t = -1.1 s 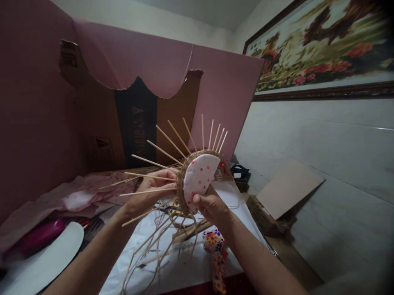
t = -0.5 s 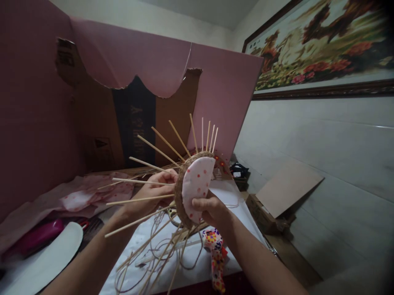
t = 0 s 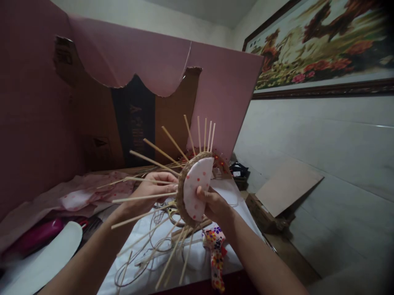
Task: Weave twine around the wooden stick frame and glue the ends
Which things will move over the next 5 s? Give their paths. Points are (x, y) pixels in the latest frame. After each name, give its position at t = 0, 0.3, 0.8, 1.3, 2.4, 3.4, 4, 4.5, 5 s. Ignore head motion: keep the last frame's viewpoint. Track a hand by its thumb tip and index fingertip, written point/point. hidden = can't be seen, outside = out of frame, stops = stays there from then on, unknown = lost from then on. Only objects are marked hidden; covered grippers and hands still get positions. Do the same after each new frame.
half-round polka-dot frame with wooden sticks: (193, 185) (195, 184) (197, 180) (200, 171) (200, 182) (197, 183) (193, 179) (191, 182) (196, 189)
jute twine: (157, 232) (152, 231) (148, 230) (154, 225) (156, 183) (156, 185) (154, 234) (158, 211) hidden
left hand: (181, 188)/(175, 190) (167, 180)/(156, 187) (157, 170)/(157, 171) (170, 173)/(171, 170) (153, 163)/(149, 164) (148, 157)/(143, 171) (189, 185)/(189, 188) (162, 170)/(162, 171) unknown
right hand: (198, 189)/(187, 188) (194, 192)/(188, 188) (196, 184)/(191, 181) (190, 179)/(192, 181) (201, 188)/(194, 185) (196, 191)/(193, 184) (188, 185)/(185, 185) (188, 189)/(186, 188) (196, 202)/(190, 194)

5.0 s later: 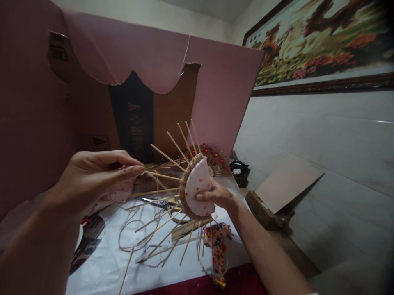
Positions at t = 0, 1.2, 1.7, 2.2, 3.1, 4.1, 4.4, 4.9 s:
half-round polka-dot frame with wooden sticks: (196, 186) (189, 191) (194, 178) (189, 183) (194, 179) stops
right hand: (196, 199)/(190, 191) (192, 207)/(184, 198) (194, 183)/(191, 178) (190, 182)/(186, 181) (194, 172)/(190, 175) (197, 170)/(196, 171) stops

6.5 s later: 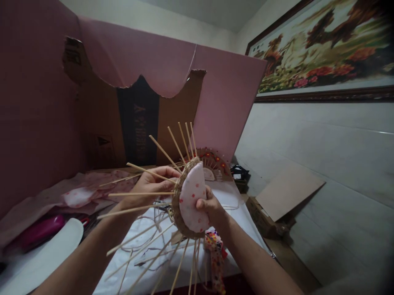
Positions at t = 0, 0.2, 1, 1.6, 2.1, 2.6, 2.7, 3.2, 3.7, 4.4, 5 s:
half-round polka-dot frame with wooden sticks: (190, 197) (200, 201) (198, 195) (202, 205) (197, 214) (199, 209) (199, 207) (197, 200) (194, 207) (189, 216) (193, 193)
jute twine: (155, 223) (144, 209) (151, 235) (150, 204) (162, 240) (156, 214) (154, 209) (165, 241) (158, 201) (157, 225) (164, 226)
left hand: (183, 181)/(178, 181) (172, 176)/(158, 185) (185, 195)/(188, 195) (152, 166)/(149, 168) (196, 200)/(187, 200) unknown
right hand: (196, 206)/(189, 197) (205, 214)/(195, 205) (191, 203)/(192, 199) (207, 220)/(201, 211) (206, 235)/(196, 220) (204, 226)/(198, 216) (203, 224)/(197, 214) (192, 212)/(191, 206) (196, 224)/(196, 215) (199, 240)/(193, 224) (192, 203)/(191, 197)

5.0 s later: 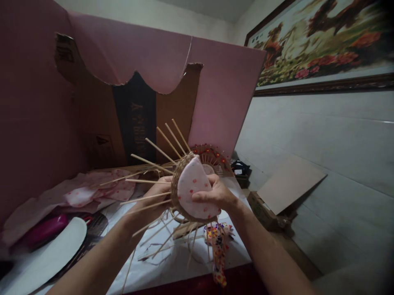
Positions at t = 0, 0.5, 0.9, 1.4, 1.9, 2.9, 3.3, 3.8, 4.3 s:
half-round polka-dot frame with wooden sticks: (192, 189) (191, 180) (216, 165) (219, 151) (192, 164) (129, 190) (133, 192) (124, 198) (111, 198)
jute twine: (165, 223) (179, 202) (188, 190) (188, 189) (225, 204) (167, 216) (170, 215) (167, 223) (168, 213)
right hand: (192, 199)/(191, 193) (194, 176)/(191, 179) (228, 159)/(218, 157) (222, 161)/(221, 164) (196, 175)/(189, 178) (171, 197)/(171, 206) (171, 198)/(175, 207) (170, 202)/(173, 213) (170, 203)/(177, 212)

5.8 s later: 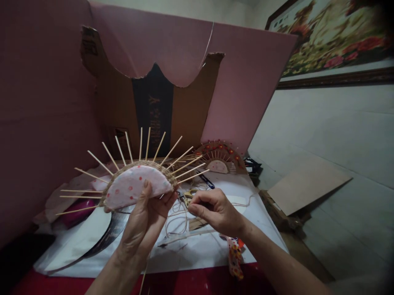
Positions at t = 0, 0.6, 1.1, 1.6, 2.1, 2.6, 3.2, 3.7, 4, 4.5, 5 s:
half-round polka-dot frame with wooden sticks: (137, 184) (140, 181) (154, 182) (171, 191) (161, 187) (159, 187) (163, 189) (163, 189) (164, 190) (166, 190) (172, 185)
jute twine: (183, 209) (186, 208) (193, 195) (209, 205) (203, 205) (199, 204) (202, 209) (202, 210) (202, 210) (198, 206) (210, 207)
left hand: (153, 182)/(156, 179) (155, 181)/(158, 181) (165, 187)/(167, 186) (182, 195)/(187, 188) (175, 193)/(175, 188) (174, 191)/(173, 185) (176, 192)/(176, 187) (176, 193)/(175, 189) (177, 193)/(177, 187) (176, 193)/(176, 186) (182, 187)/(185, 181)
right hand: (189, 207)/(193, 216) (207, 185)/(208, 189) (205, 176)/(207, 182) (196, 181)/(199, 185) (193, 185)/(196, 190) (192, 199)/(184, 188) (189, 199)/(190, 190) (190, 195)/(193, 195) (190, 194)/(193, 195) (189, 198)/(191, 197) (198, 189)/(200, 187)

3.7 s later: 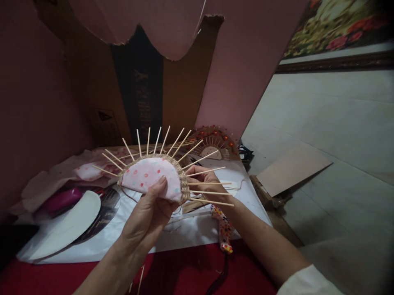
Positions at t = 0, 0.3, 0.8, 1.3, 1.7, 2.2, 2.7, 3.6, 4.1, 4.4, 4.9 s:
half-round polka-dot frame with wooden sticks: (153, 175) (154, 176) (156, 177) (162, 171) (160, 171) (169, 163) (173, 191) (188, 209) (169, 164) (161, 168) (154, 176)
jute twine: (195, 195) (195, 195) (191, 191) (203, 192) (206, 201) (203, 200) (196, 211) (217, 229) (212, 189) (203, 186) (193, 192)
left hand: (168, 179)/(166, 175) (168, 179)/(168, 173) (167, 180)/(167, 172) (174, 173)/(177, 167) (175, 176)/(179, 169) (173, 164)/(180, 157) (175, 192)/(176, 207) (189, 208)/(193, 214) (184, 172)/(186, 162) (183, 179)/(177, 174) (175, 188)/(170, 187)
right hand: (182, 180)/(185, 180) (182, 180)/(185, 181) (181, 184)/(183, 183) (191, 174)/(192, 173) (195, 177)/(195, 174) (201, 170)/(202, 171) (206, 211)/(203, 214) (215, 207)/(214, 221) (216, 162)/(215, 160) (206, 162)/(208, 163) (194, 169)/(197, 169)

